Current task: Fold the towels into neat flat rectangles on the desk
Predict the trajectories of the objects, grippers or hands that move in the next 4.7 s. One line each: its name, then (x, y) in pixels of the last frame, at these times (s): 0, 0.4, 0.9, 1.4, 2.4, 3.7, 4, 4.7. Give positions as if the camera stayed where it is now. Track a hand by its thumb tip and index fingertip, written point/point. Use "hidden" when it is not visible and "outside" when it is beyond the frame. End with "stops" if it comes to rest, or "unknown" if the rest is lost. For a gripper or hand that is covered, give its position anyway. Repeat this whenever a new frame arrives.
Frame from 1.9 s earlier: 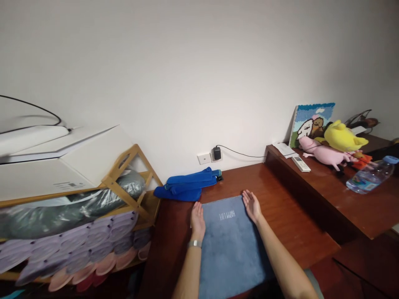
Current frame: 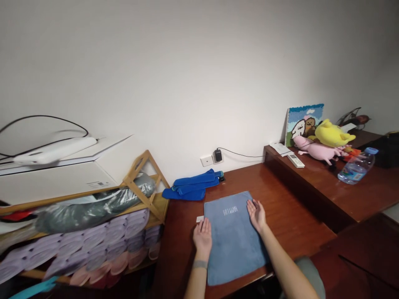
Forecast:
left hand: (201, 224)/(202, 217) (213, 222)/(216, 214) (216, 230)/(219, 220) (203, 242)/(204, 229) (220, 247)/(223, 238) (214, 224)/(218, 216) (202, 231)/(205, 222) (200, 226)/(204, 218)
right hand: (255, 200)/(252, 201) (245, 210)/(240, 209) (256, 215)/(251, 212) (268, 220)/(263, 217) (255, 234)/(249, 232) (248, 216)/(243, 215) (271, 212)/(265, 210) (270, 205)/(263, 203)

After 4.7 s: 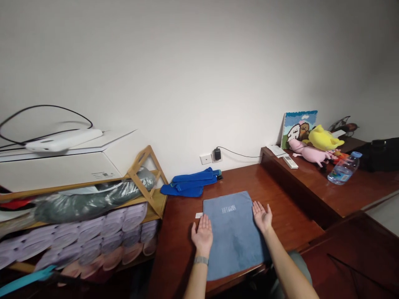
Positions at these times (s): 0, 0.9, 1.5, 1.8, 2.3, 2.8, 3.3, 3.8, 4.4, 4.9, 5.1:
left hand: (198, 222)/(201, 215) (196, 204)/(199, 198) (195, 213)/(200, 206) (211, 217)/(216, 210) (217, 222)/(222, 215) (231, 228)/(237, 219) (213, 241)/(218, 229) (203, 257)/(207, 246) (194, 264)/(195, 250) (204, 251)/(206, 240) (199, 255)/(203, 244)
right hand: (265, 204)/(259, 202) (254, 190)/(248, 187) (260, 199)/(254, 196) (243, 208)/(238, 208) (242, 213)/(237, 212) (259, 214)/(253, 212) (258, 215)/(252, 212) (258, 214)/(252, 212) (268, 225)/(262, 222) (265, 234)/(260, 230) (274, 227)/(269, 223)

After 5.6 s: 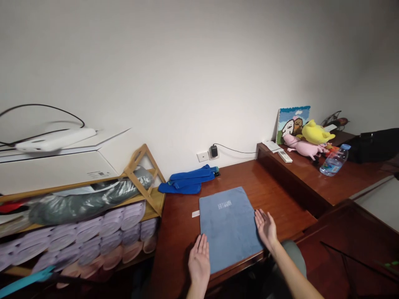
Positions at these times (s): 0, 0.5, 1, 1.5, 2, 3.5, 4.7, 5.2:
grey-blue towel with white lettering: (228, 227) (228, 227) (228, 227) (228, 227) (228, 227) (234, 225) (253, 181) (253, 178)
left hand: (197, 242)/(198, 231) (201, 219)/(202, 211) (205, 204)/(213, 197) (197, 205)/(205, 196) (183, 208)/(190, 200) (213, 234)/(212, 224) unknown
right hand: (264, 212)/(260, 210) (252, 200)/(248, 200) (240, 196)/(234, 194) (247, 189)/(240, 188) (256, 188)/(248, 187) (247, 224)/(248, 216) (245, 185)/(246, 179) (245, 180)/(246, 175)

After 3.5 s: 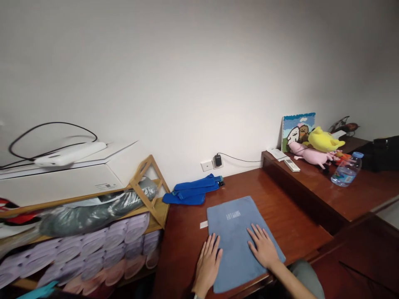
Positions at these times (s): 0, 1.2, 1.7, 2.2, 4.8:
grey-blue towel with white lettering: (241, 239) (260, 190) (260, 186) stops
bright blue towel: (191, 190) (191, 190) (191, 190) (191, 190) (220, 257)
right hand: (255, 237)/(255, 229) (251, 193)/(252, 187) (251, 188)/(252, 183) (248, 189)/(248, 184) (277, 215)/(276, 217)

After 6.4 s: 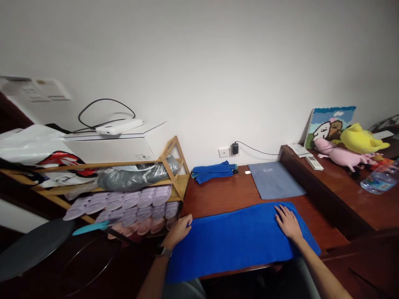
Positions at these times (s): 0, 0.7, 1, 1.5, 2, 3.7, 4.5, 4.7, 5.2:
left hand: (188, 227)/(190, 226) (197, 216)/(198, 210) (203, 210)/(202, 205) (208, 201)/(213, 198) (200, 203)/(205, 197) (194, 207)/(195, 206) (227, 226)/(230, 217) (206, 232)/(207, 220) (212, 247)/(214, 233)
right hand: (277, 215)/(275, 207) (268, 210)/(266, 202) (262, 205)/(261, 200) (273, 199)/(268, 198) (275, 199)/(270, 197) unknown

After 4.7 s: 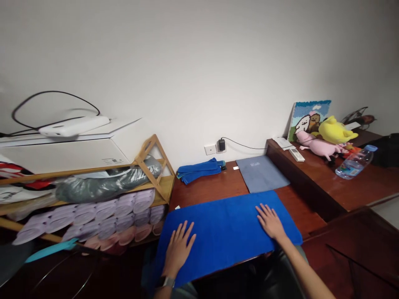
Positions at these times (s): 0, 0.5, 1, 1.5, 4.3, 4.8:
bright blue towel: (228, 232) (228, 232) (228, 232) (228, 232) (215, 238) (188, 258)
left hand: (195, 234)/(195, 222) (202, 249)/(204, 234) (177, 260)/(177, 244) (220, 216)/(221, 207) (260, 240)/(262, 231) (153, 291)/(162, 290)
right hand: (257, 216)/(254, 207) (238, 239)/(233, 226) (284, 227)/(282, 216) (231, 213)/(228, 204) (249, 186)/(246, 186) (169, 218)/(167, 219)

